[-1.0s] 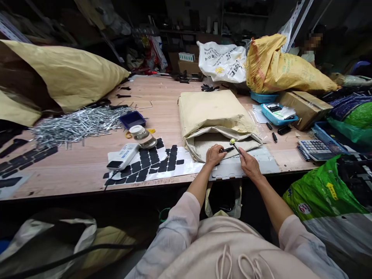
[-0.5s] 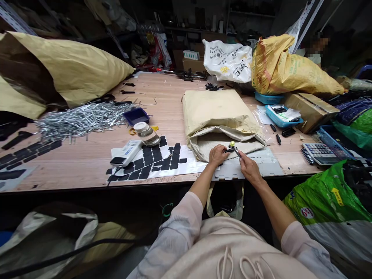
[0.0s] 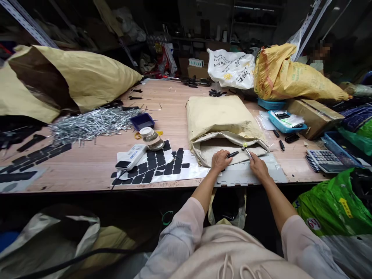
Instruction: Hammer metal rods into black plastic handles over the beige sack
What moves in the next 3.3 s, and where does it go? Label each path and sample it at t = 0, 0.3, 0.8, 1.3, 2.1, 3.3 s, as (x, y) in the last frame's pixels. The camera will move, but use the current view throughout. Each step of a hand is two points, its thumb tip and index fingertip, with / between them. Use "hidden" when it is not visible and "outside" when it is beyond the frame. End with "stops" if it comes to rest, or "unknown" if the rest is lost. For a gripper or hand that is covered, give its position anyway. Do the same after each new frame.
black plastic handle: (232, 154) (236, 168) hidden hidden hidden hidden
left hand: (231, 158)/(230, 155) (234, 172)/(233, 168) (221, 154)/(222, 152) unknown

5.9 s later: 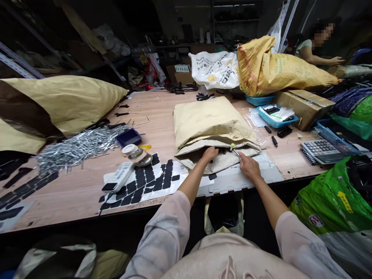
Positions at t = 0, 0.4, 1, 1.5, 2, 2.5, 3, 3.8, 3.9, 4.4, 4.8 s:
small hammer with yellow-tipped head: (236, 152) (236, 151) (236, 154) (239, 163) (235, 167) (233, 169) (235, 165) (245, 157) stops
black plastic handle: hidden (215, 151) (224, 165) (224, 165) (223, 166) (222, 166) (223, 166) hidden hidden hidden hidden
black plastic handle: hidden hidden hidden hidden hidden hidden hidden hidden hidden (205, 158) (225, 163)
right hand: (241, 159)/(239, 153) (241, 159)/(239, 153) (241, 160)/(239, 153) (243, 172)/(240, 164) (240, 177)/(236, 167) (239, 177)/(236, 168) (239, 174)/(236, 165) (248, 163)/(245, 157) stops

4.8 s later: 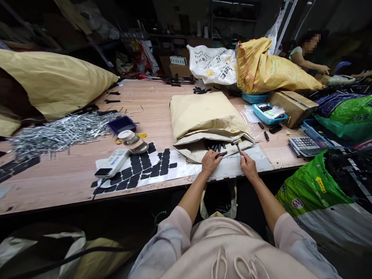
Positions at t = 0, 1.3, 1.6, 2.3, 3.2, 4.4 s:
small hammer with yellow-tipped head: (239, 149) (227, 154) (240, 147) (239, 147) hidden (233, 150)
right hand: (243, 156)/(240, 151) (233, 162)/(229, 154) (240, 153)/(241, 147) (241, 153)/(240, 147) unknown

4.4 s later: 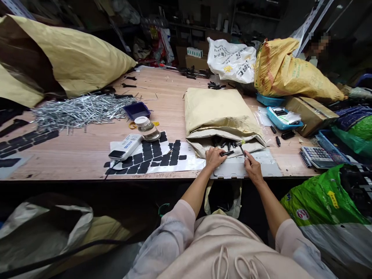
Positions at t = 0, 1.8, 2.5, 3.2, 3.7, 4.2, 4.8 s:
small hammer with yellow-tipped head: (243, 150) (243, 152) (234, 154) (249, 150) (248, 150) (248, 149) (243, 151)
black plastic handle: hidden (228, 152) (226, 151) (236, 175) hidden hidden hidden
black plastic handle: hidden hidden hidden hidden (225, 144) (223, 152) (229, 151)
left hand: (226, 156)/(226, 154) (227, 155)/(227, 152) (228, 155)/(227, 153) (234, 177)/(234, 174) (226, 147)/(226, 144) (222, 155)/(223, 150) (228, 155)/(228, 152)
right hand: (246, 158)/(244, 151) (246, 159)/(244, 152) (239, 163)/(235, 154) (251, 157)/(250, 149) (250, 156)/(249, 149) (250, 157)/(248, 150) (246, 159)/(244, 152)

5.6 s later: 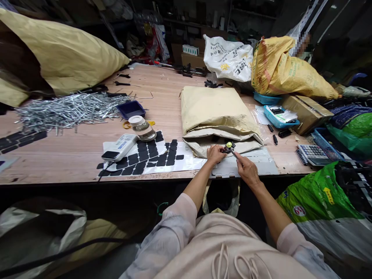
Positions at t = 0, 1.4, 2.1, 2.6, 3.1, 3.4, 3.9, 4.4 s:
small hammer with yellow-tipped head: (232, 151) (247, 147) (247, 148) (238, 154) (236, 152) (234, 155) (249, 148) (249, 146)
black plastic handle: hidden (230, 144) (227, 152) (227, 152) (227, 152) (225, 152) (229, 158) hidden
left hand: (227, 154)/(226, 151) (228, 146)/(231, 143) (226, 156)/(227, 151) (227, 154)/(228, 152) (227, 154)/(227, 152) (227, 155)/(227, 152) (229, 162)/(229, 160) (232, 149)/(230, 150)
right hand: (238, 161)/(234, 152) (248, 153)/(248, 148) (248, 153)/(247, 148) (242, 162)/(239, 153) (241, 162)/(238, 153) (239, 162)/(235, 154) (250, 153)/(250, 147) (249, 152)/(248, 147)

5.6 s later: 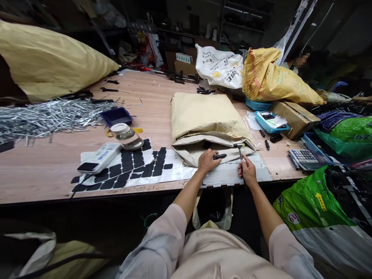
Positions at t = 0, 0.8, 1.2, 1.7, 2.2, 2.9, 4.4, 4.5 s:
small hammer with yellow-tipped head: (241, 154) (228, 157) (225, 160) (241, 153) (239, 153) (239, 153) (232, 155) (237, 155)
left hand: (219, 159)/(219, 155) (219, 159)/(218, 157) (219, 159)/(218, 157) (220, 160)/(219, 158) (227, 198)/(226, 192) (218, 159)/(217, 156) stops
right hand: (241, 159)/(241, 153) (233, 166)/(230, 157) (230, 167)/(226, 158) (241, 157)/(241, 152) (240, 158)/(240, 153) (240, 157)/(239, 153) (235, 163)/(234, 156) (238, 161)/(238, 155)

